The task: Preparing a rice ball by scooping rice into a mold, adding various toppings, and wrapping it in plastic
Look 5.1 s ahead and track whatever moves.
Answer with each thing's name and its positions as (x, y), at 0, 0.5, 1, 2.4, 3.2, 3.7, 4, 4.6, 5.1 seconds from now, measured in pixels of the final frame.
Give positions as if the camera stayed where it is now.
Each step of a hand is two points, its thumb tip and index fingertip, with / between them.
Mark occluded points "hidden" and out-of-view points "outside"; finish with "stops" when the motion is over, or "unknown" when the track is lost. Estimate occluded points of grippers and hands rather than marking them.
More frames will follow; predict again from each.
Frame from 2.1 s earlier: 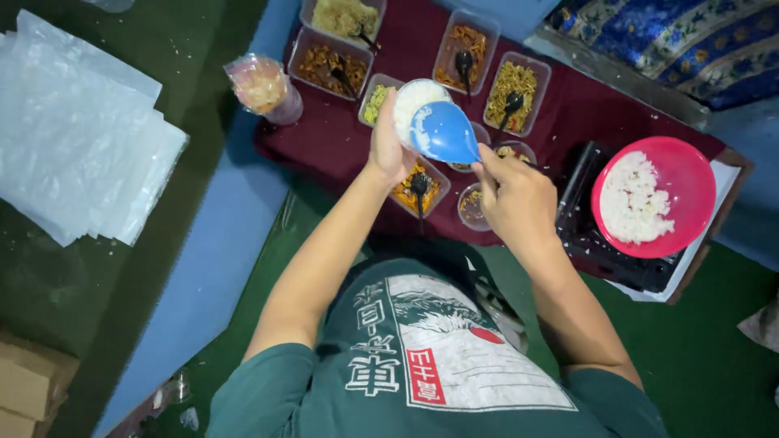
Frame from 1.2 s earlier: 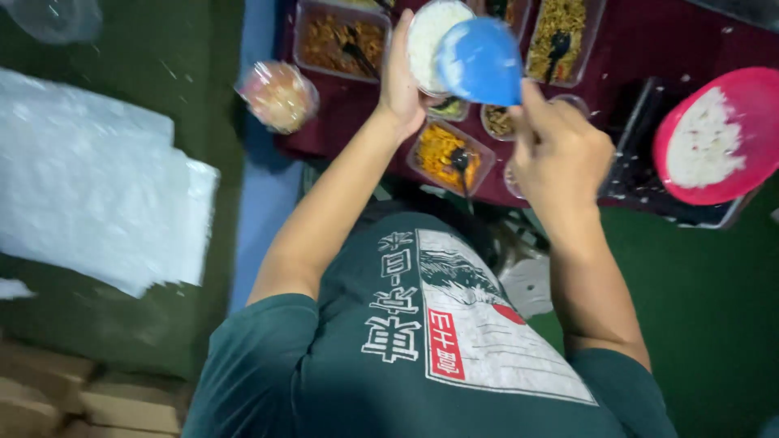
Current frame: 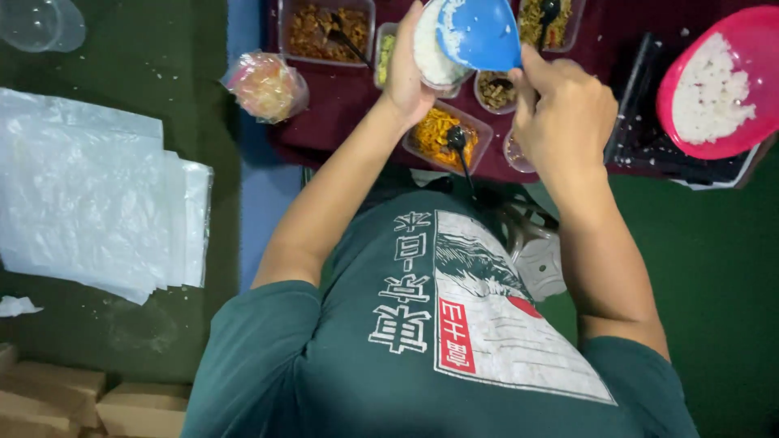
small clear cup of white rice: (439, 50) (438, 45) (414, 25) (454, 73) (447, 98) (364, 140) (363, 132) (365, 111) (359, 115)
blue plastic rice paddle: (482, 34) (486, 31) (436, 39) (517, 59) (712, 119) (712, 142) stops
black plastic spoon: (459, 146) (459, 146) (459, 146) (459, 146) (459, 146) (459, 146) (459, 146) (461, 125) (452, 128)
left hand: (414, 10)/(463, 11) (412, 5)/(453, 24) (379, 2)/(422, 12) (423, 30)/(474, 50) (406, 84)/(432, 77) (333, 145)/(337, 128) (339, 129)/(342, 116) (342, 104)/(348, 92) (337, 123)/(334, 132)
right hand: (520, 76)/(518, 47) (514, 71)/(514, 56) (478, 84)/(477, 62) (515, 104)/(518, 85) (702, 153)/(713, 135) (600, 165)/(591, 163) (482, 165)/(483, 155) (483, 143)/(490, 136) (469, 146)/(468, 142)

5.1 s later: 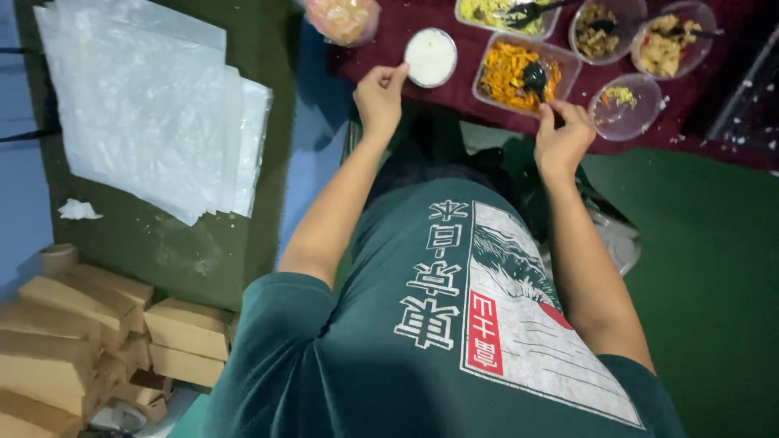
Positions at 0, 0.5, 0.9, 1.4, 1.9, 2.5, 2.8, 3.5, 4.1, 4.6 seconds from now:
small clear zip bag: hidden hidden hidden (495, 97) (499, 114) (485, 104) (494, 102) (509, 92) (517, 90) (505, 86)
left hand: (404, 65)/(399, 76) outside (315, 2)/outside (492, 110)/(497, 104) (505, 123)/(504, 117) (489, 108)/(486, 106) (494, 98)/(489, 103) (491, 101)/(493, 97) (513, 97)/(511, 91) (503, 87)/(498, 83)
right hand: (548, 106)/(549, 101) (526, 95)/(522, 89) (513, 101)/(517, 92) (494, 97)/(508, 88) (510, 106)/(514, 105) (491, 99)/(494, 92) (508, 94)/(506, 90) (515, 94)/(518, 81) (528, 95)/(537, 77) (588, 89)/(592, 79)

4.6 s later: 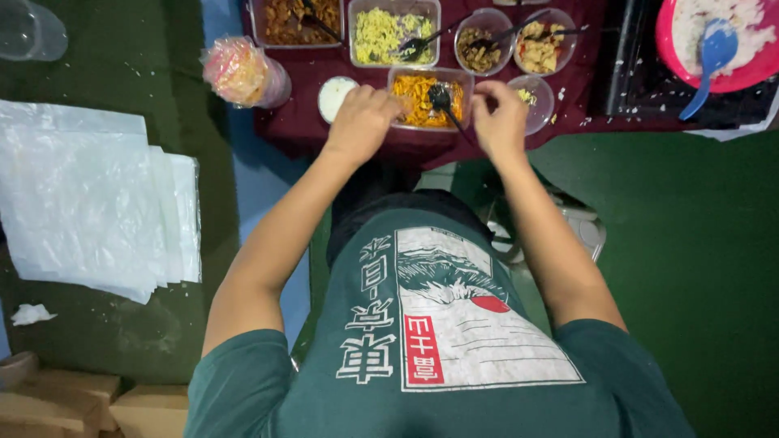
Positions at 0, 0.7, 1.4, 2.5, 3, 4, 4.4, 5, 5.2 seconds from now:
rectangular tub of orange topping: (430, 99) (426, 107) outside hidden hidden hidden hidden hidden hidden
black plastic spoon: (443, 101) (443, 101) outside hidden hidden hidden hidden hidden hidden
round clear cup of brown topping: (483, 43) (483, 43) (483, 43) (483, 43) (460, 83) (425, 96) stops
black plastic fork: (494, 40) (494, 40) (494, 40) (494, 40) (494, 40) (459, 85) (456, 97) (442, 99) (438, 100)
small clear zip bag: (402, 109) (367, 88) (324, 45) (338, 57) (361, 100) (361, 113) (374, 112) (376, 109) (379, 105)
left hand: (399, 110)/(395, 108) (367, 97)/(360, 96) (324, 57)/(317, 60) (336, 67)/(332, 68) (358, 108)/(354, 107) (355, 121)/(353, 118) (370, 119)/(366, 116) (370, 117)/(369, 118) (366, 116)/(372, 113)
right hand: (477, 96)/(476, 87) (470, 113)/(465, 120) outside (462, 80)/(459, 86) (457, 111)/(451, 116) (464, 77)/(469, 80) (469, 90)/(468, 95) (457, 97)/(456, 96) (455, 99)/(452, 98)

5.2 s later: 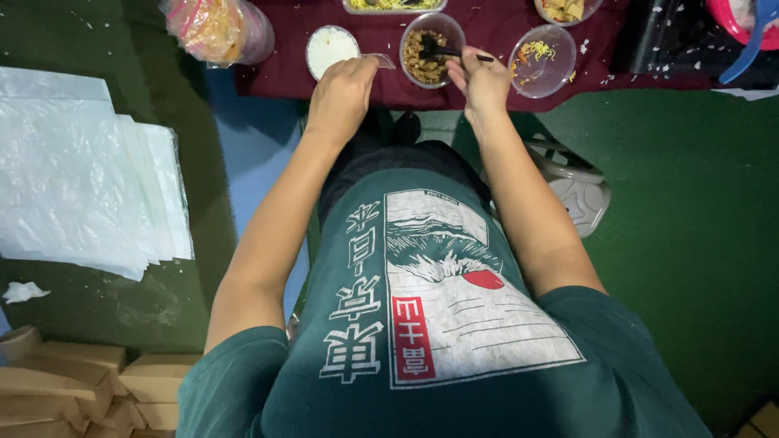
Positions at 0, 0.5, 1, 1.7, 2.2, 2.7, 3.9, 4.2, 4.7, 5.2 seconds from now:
black plastic fork: (448, 51) (452, 57) (479, 49) (491, 43) (476, 52) (484, 45) (470, 50) (485, 41) (453, 53) (455, 53)
small clear zip bag: (382, 61) (389, 59) (414, 47) (436, 31) (431, 34) (425, 35) (407, 36) (421, 39) (421, 36) (419, 32)
left hand: (367, 75)/(373, 71) (384, 74)/(380, 70) (414, 62)/(414, 47) (432, 37)/(424, 35) (428, 37)/(421, 33) (424, 46)/(426, 48) (406, 43)/(403, 44) (412, 46)/(405, 44) (418, 45)/(412, 39) (416, 44)/(411, 38)
right hand: (467, 50)/(464, 48) (476, 60)/(472, 57) (507, 52)/(501, 49) (514, 43)/(509, 35) (489, 55)/(491, 47) (495, 46)/(492, 40) (493, 44)/(489, 44) (515, 35)/(508, 34) (457, 41)/(458, 34) (470, 43)/(470, 40)

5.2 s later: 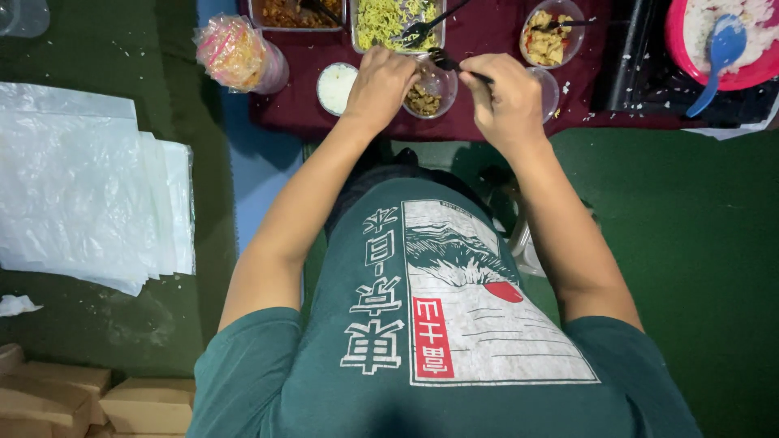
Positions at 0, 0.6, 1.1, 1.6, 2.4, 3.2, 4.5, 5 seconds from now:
black plastic fork: (454, 66) (447, 96) (437, 89) (431, 91) (457, 70) (440, 71) (431, 88) (431, 88)
small clear zip bag: (420, 68) (413, 76) (405, 76) (401, 77) (418, 76) (418, 72) (436, 45) (430, 40)
left hand: (417, 78)/(413, 73) (408, 81)/(402, 81) (403, 82)/(396, 83) (398, 83)/(391, 83) (417, 83)/(410, 79) (419, 79)/(415, 69) (446, 29)/(435, 33) unknown
right hand: (465, 70)/(465, 68) (462, 91)/(459, 90) (454, 89)/(452, 86) (447, 90)/(446, 87) (479, 76)/(475, 67) (460, 84)/(457, 78) (441, 34)/(449, 12) unknown

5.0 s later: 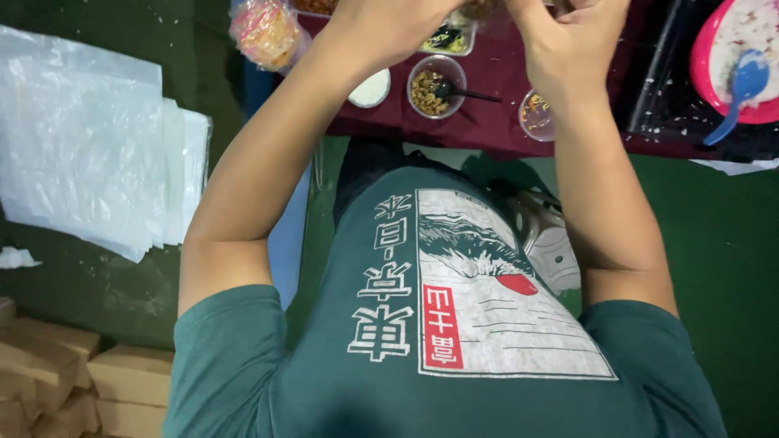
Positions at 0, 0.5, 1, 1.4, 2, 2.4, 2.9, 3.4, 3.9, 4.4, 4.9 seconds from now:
small clear zip bag: (466, 36) (461, 28) (426, 104) (406, 114) (333, 85) (329, 72) stops
small clear zip bag: hidden hidden hidden hidden hidden hidden hidden hidden (297, 23) outside (400, 39)
pink and orange bundle of plastic bags: (265, 33) (265, 33) (265, 33) (265, 33) (265, 33) (265, 33) (265, 33) (272, 44) (265, 44) (245, 34) (265, 36)

